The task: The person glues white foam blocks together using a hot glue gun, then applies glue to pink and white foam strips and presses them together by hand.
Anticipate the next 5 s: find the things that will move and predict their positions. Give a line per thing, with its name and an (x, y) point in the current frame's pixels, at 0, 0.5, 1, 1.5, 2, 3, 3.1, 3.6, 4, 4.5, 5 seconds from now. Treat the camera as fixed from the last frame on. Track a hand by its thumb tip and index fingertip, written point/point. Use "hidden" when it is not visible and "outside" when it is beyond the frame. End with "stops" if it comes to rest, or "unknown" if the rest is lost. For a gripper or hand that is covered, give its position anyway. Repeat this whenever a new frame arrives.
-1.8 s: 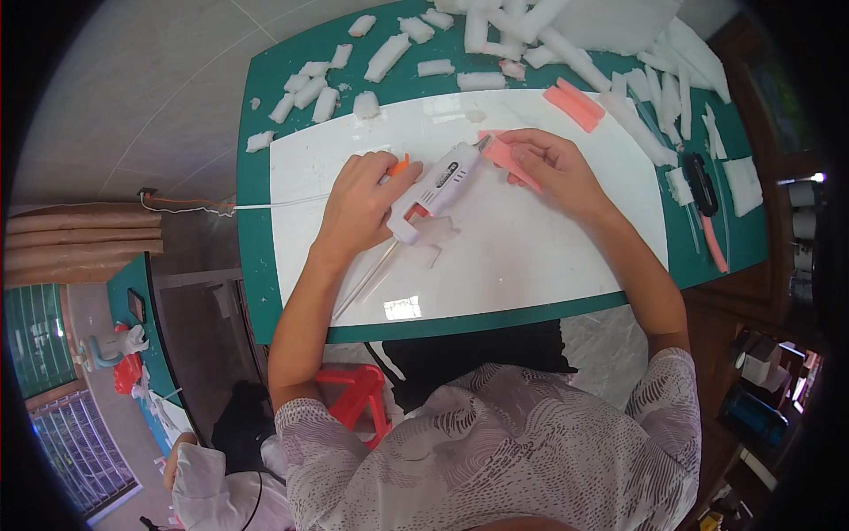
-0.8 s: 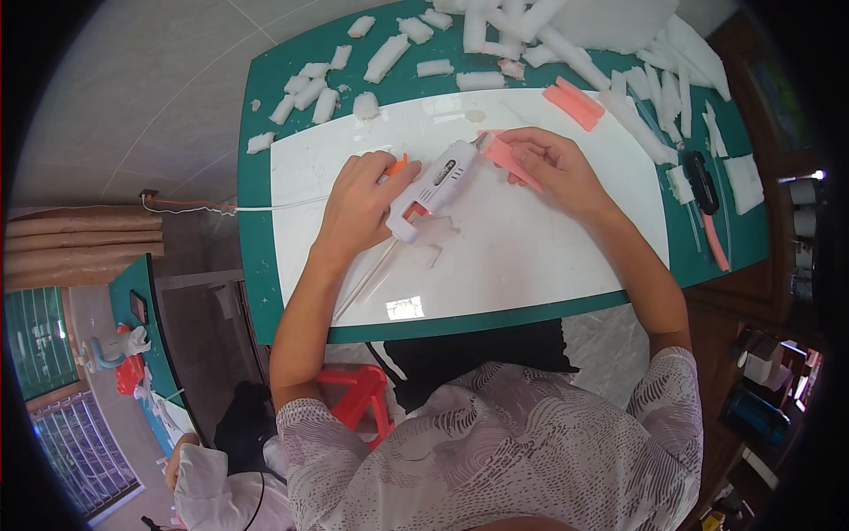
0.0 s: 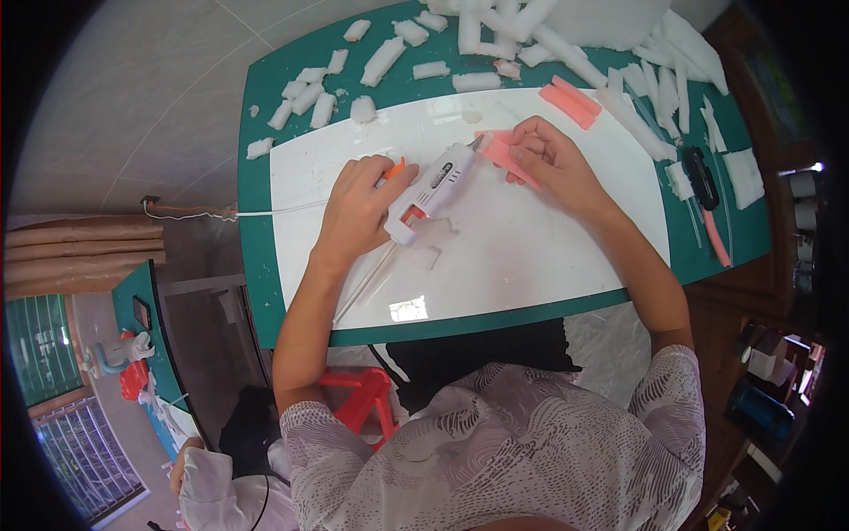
white hot glue gun: (426, 190) (427, 190) (429, 194) (429, 197) (428, 201) (363, 190) (361, 198) (367, 217) stops
pink foam strip: (509, 159) (510, 159) (516, 160) (518, 160) (516, 161) (511, 160) (505, 167) (498, 184) (500, 193) stops
glued white foam blocks: (432, 236) (432, 236) (432, 236) (432, 236) (432, 236) (432, 236) (432, 236) (439, 231) (439, 200) (451, 195) (455, 195)
left hand: (380, 205)/(413, 171) (377, 206)/(413, 171) (389, 207)/(414, 174) (399, 208)/(415, 175) (409, 210)/(417, 179) (326, 214)/(348, 175) (321, 224)/(341, 182) (431, 239)/(438, 204) (434, 215)/(430, 172) (446, 208)/(443, 172) (454, 208)/(449, 174)
right hand: (512, 152)/(510, 147) (513, 153)/(513, 147) (518, 150)/(514, 145) (518, 149)/(515, 143) (518, 148)/(515, 143) (514, 150)/(512, 148) (508, 157)/(506, 156) (503, 174)/(500, 172) (500, 182)/(496, 181) (496, 187)/(485, 183) (499, 185)/(486, 180)

